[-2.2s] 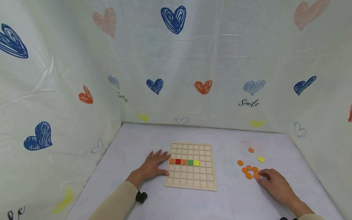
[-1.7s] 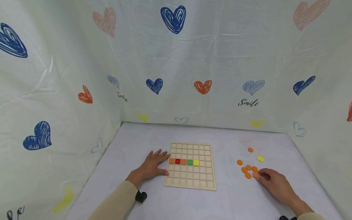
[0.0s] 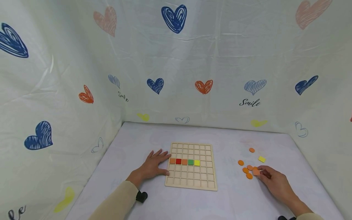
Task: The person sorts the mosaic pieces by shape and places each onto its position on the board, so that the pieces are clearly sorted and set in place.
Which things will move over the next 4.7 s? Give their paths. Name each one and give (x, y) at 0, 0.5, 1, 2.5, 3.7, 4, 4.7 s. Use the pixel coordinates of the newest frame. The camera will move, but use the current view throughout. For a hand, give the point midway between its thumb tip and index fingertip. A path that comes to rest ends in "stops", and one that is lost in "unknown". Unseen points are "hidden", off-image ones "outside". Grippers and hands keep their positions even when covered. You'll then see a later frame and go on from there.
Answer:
orange square tile: (256, 172) (253, 169) (246, 165) (226, 160) (211, 160) (209, 160) (206, 162)
right hand: (259, 174) (256, 171) (248, 167) (228, 161) (212, 161) (210, 162) (206, 164)

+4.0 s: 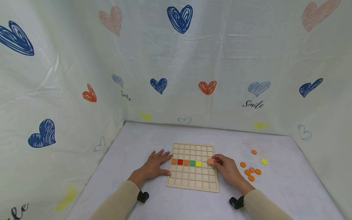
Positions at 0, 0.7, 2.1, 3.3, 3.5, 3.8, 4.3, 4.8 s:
right hand: (212, 163) (208, 165) (205, 167) (205, 167) (206, 167) (206, 167) (206, 166) (213, 161)

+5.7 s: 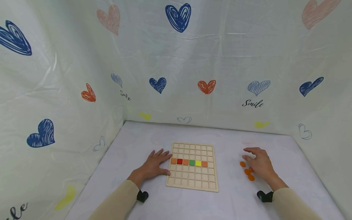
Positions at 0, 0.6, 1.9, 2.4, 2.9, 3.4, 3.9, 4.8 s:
yellow square tile: (264, 161) (264, 161) (263, 161) (264, 161) (264, 160) (262, 160) (258, 159) (252, 157)
right hand: (244, 155) (266, 161) (267, 163) (269, 162) (268, 163) (266, 161) (262, 161) (255, 160)

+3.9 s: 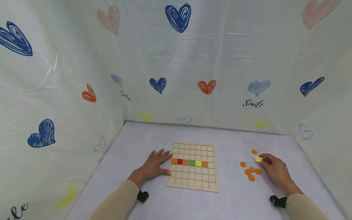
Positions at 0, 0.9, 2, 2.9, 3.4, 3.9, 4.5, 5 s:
yellow square tile: (259, 159) (252, 158) (243, 157) (232, 159) (223, 161) (214, 163) (212, 164) (211, 164)
right hand: (262, 161) (256, 160) (244, 160) (235, 162) (225, 163) (215, 165) (212, 167) (212, 166)

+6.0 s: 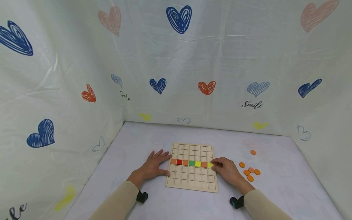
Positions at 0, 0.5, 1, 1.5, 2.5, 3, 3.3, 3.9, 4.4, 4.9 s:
right hand: (211, 167) (211, 167) (213, 167) (221, 170) (257, 173) (259, 174) (260, 172) (260, 170) (259, 170) (256, 169)

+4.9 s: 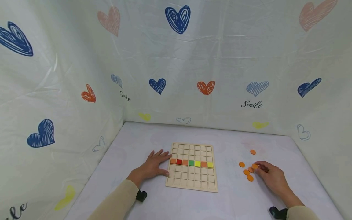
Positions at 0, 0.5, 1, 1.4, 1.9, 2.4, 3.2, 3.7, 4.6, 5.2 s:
orange round tile: (255, 166) (251, 165) (245, 164) (238, 163) (224, 161) (209, 161) (188, 164) (178, 166) (174, 168) (173, 168)
right hand: (256, 168) (253, 167) (245, 166) (239, 165) (224, 163) (208, 163) (187, 166) (176, 168) (172, 169) (171, 169)

